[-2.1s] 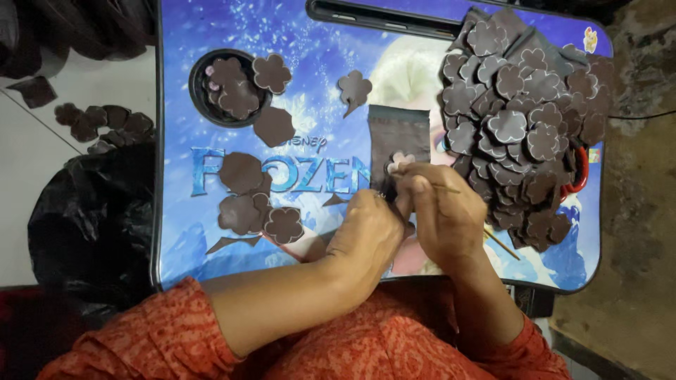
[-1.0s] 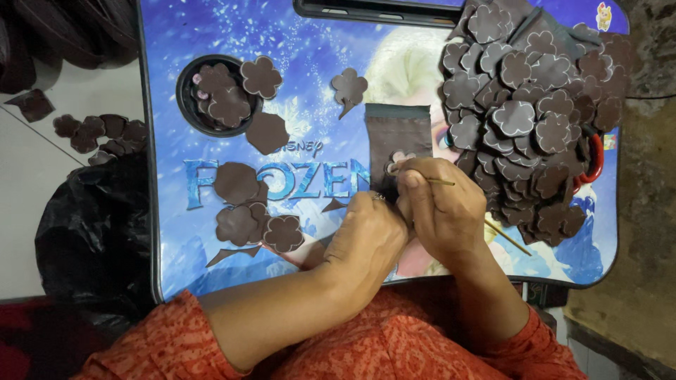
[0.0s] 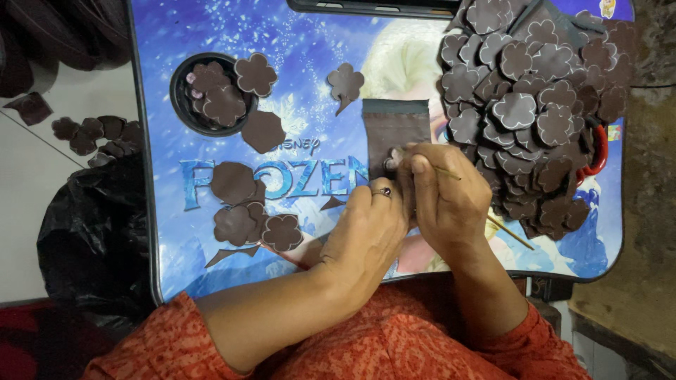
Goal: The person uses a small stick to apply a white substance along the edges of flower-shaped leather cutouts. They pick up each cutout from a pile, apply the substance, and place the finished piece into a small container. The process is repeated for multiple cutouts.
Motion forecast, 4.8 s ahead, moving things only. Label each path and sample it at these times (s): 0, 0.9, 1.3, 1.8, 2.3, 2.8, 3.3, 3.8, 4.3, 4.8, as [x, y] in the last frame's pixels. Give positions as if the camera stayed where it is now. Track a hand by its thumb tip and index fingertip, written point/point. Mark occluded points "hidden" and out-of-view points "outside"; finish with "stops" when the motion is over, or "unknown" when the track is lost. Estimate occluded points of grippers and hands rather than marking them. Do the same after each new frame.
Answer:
thin yellow stick: [440, 170] [453, 146] [452, 148] [477, 142] [484, 142] [498, 155] [503, 161] [499, 157] [493, 164] [490, 169]
pale pink flower template: [396, 159] [406, 146] [402, 147] [424, 140] [430, 140] [431, 148] [454, 155] [453, 151] [449, 157] [446, 160]
left hand: [381, 227]/[378, 207] [389, 193]/[400, 154] [387, 194]/[396, 156] [411, 184]/[421, 149] [419, 187]/[427, 148] [425, 188]/[428, 148] [441, 168]/[442, 164] [440, 163]/[439, 162] [432, 168]/[438, 163] [428, 170]/[434, 166]
right hand: [421, 155]/[417, 155] [438, 133]/[428, 139] [441, 135]/[433, 140] [466, 128]/[457, 133] [470, 128]/[463, 132] [493, 139]/[474, 149] [497, 148]/[483, 153] [491, 144]/[477, 151] [483, 152]/[472, 161] [482, 157]/[473, 168]

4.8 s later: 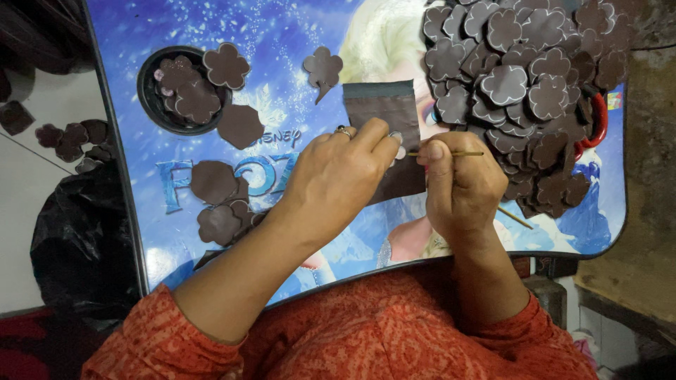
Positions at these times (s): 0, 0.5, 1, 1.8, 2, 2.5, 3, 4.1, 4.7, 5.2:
thin yellow stick: [448, 153] [434, 165] [428, 172] [400, 194] [393, 197] [393, 195] [381, 200] [384, 201] [459, 177] [473, 170]
pale pink flower template: [396, 146] [388, 154] [384, 163] [371, 170] [365, 173] [359, 174] [354, 176] [354, 178] [379, 163] [381, 125]
brown leather flower cutout: hidden hidden hidden hidden hidden hidden hidden [355, 184] [379, 169] [418, 166]
left hand: [375, 160]/[381, 154] [369, 167]/[373, 162] [373, 168]/[382, 156] [360, 176]/[367, 161] [356, 177]/[361, 164] [344, 173]/[356, 164] [340, 179]/[353, 169] [344, 177]/[353, 167] [387, 181]/[382, 147] [379, 122]/[376, 112]
right hand: [437, 139]/[429, 153] [420, 151]/[413, 163] [414, 159]/[409, 170] [380, 180]/[379, 185] [373, 184]/[373, 190] [379, 183]/[374, 188] [363, 187]/[360, 192] [369, 186]/[373, 194] [477, 167]/[459, 158] [474, 169]/[461, 155]

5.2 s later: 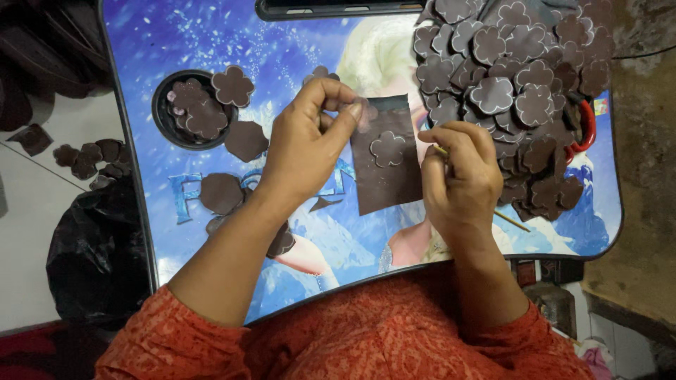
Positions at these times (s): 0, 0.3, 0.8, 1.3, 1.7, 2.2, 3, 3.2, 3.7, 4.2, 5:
thin yellow stick: [440, 151] [462, 146] [501, 131] [473, 187] [390, 235] [287, 294] [454, 192] [496, 166] [476, 174] [457, 181] [476, 191]
pale pink flower template: [362, 113] [404, 141] [469, 105] [383, 101] [229, 108] [267, 121] [420, 186] [440, 177] [424, 191] [419, 193] [433, 193]
brown leather flower cutout: [388, 149] [388, 149] [470, 122] [447, 192] hidden hidden hidden hidden hidden hidden hidden
brown leather flower cutout: [282, 242] [282, 242] [282, 242] [282, 242] [282, 242] [296, 254] [402, 164] [394, 170] stops
left hand: [360, 110]/[358, 103] [400, 141]/[395, 126] [467, 98]/[461, 87] [379, 98]/[376, 83] [207, 98]/[220, 96] [256, 116]/[252, 105] [420, 194]/[423, 167] [405, 221]/[403, 171] [412, 213]/[418, 175] [409, 215]/[404, 182] [417, 197]/[414, 185]
right hand: [442, 150]/[430, 138] [466, 139]/[451, 132] [478, 140]/[504, 116] [450, 195]/[468, 172] [451, 203]/[476, 179] [275, 306]/[286, 287] [433, 190]/[433, 182] [457, 174]/[452, 169] [438, 186]/[436, 172] [432, 189]/[429, 173] [440, 211]/[450, 179]

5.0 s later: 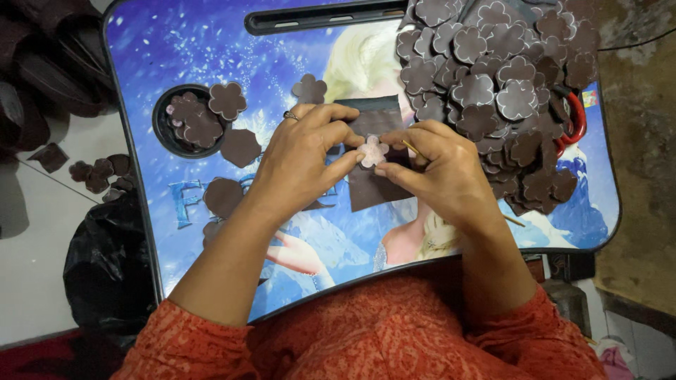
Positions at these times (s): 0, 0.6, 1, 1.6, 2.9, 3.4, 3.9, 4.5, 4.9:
thin yellow stick: [412, 148] [409, 148] [412, 146] [457, 145] [377, 131] [376, 135] [380, 131] [385, 123] [395, 119]
pale pink flower template: [372, 152] [372, 151] [374, 149] [377, 150] [355, 137] [355, 138] [357, 137] [361, 137] [368, 136]
left hand: [357, 157]/[354, 145] [357, 158]/[355, 143] [362, 156]/[359, 141] [380, 178]/[375, 159] [379, 190]/[353, 150] [381, 186]/[354, 172] [383, 186]/[356, 161] [388, 189]/[360, 149] [367, 175]/[366, 142]
right hand: [380, 169]/[386, 137] [379, 170]/[383, 138] [383, 169]/[386, 136] [466, 115]/[428, 119] [357, 129]/[355, 133] [358, 134]/[358, 133] [359, 127]/[358, 125] [368, 120]/[367, 119] [382, 116]/[385, 116]

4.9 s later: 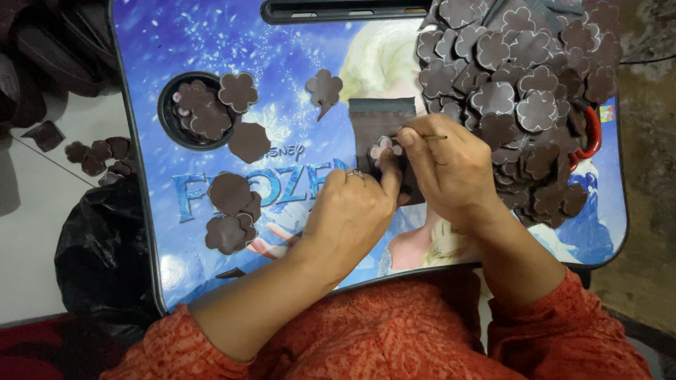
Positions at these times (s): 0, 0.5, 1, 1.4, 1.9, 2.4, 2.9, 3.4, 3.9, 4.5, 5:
thin yellow stick: [420, 137] [443, 153] [450, 161] [452, 158] [448, 163] [446, 168] [447, 167] [446, 173] [446, 178] [447, 180] [457, 171]
pale pink flower template: [386, 150] [396, 153] [401, 158] [404, 156] [406, 157] [408, 160] [407, 162] [408, 162] [413, 161] stops
brown leather flower cutout: [383, 149] [397, 151] [403, 157] [407, 155] [410, 157] [411, 160] [410, 162] [410, 163] [414, 159] stops
left hand: [381, 191]/[383, 156] [390, 174]/[390, 163] [401, 174]/[391, 172] [403, 171]/[394, 170] [409, 171]/[397, 165] [407, 173]/[397, 163] [403, 174]/[395, 165] [397, 167]/[399, 161] [403, 166]/[404, 159] [405, 164]/[406, 154] [402, 158]/[407, 153]
right hand: [406, 133]/[409, 132] [425, 147]/[425, 145] [432, 153]/[432, 155] [435, 150]/[435, 152] [430, 157]/[432, 161] [427, 164]/[430, 167] [432, 160]/[433, 165] [425, 169]/[432, 172] [423, 175]/[427, 174] [421, 175]/[423, 170] [436, 163]/[434, 167]

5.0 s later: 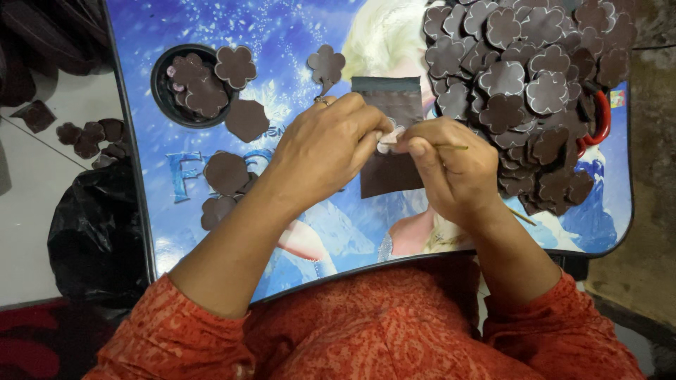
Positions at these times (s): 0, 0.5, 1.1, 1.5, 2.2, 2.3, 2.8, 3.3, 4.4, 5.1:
thin yellow stick: [431, 146] [419, 149] [422, 151] [492, 122] [389, 129] [392, 135] [394, 137] [397, 140] hidden [348, 63]
pale pink flower template: [391, 136] [390, 135] [391, 136] [381, 134] [360, 103] [360, 106] [360, 115] [372, 134] [384, 143] [384, 143]
brown leather flower cutout: [391, 134] [390, 133] [391, 135] [380, 135] [379, 144] [380, 144] [400, 74] stops
rounded brown leather piece: [225, 172] [225, 172] [225, 172] [225, 172] [225, 172] [225, 172] [225, 172] [225, 172] [239, 164] [306, 116]
thin brown leather scrap: hidden hidden hidden hidden hidden hidden hidden hidden [239, 233] [288, 145]
left hand: [377, 134]/[383, 129] [379, 135]/[384, 126] [379, 133]/[383, 126] [385, 149]/[379, 113] [362, 107]/[353, 101] [361, 112]/[353, 103] [365, 124]/[359, 112] [355, 122]/[348, 100] [190, 54]/[182, 59] [282, 87]/[276, 48]
right hand: [410, 137]/[409, 142] [395, 141]/[401, 142] [401, 147]/[404, 148] [485, 113]/[460, 114] [373, 154]/[383, 121] [374, 152]/[389, 123] [441, 99]/[456, 84] [383, 136]/[382, 118] [260, 229]/[228, 213] [338, 76]/[333, 32]

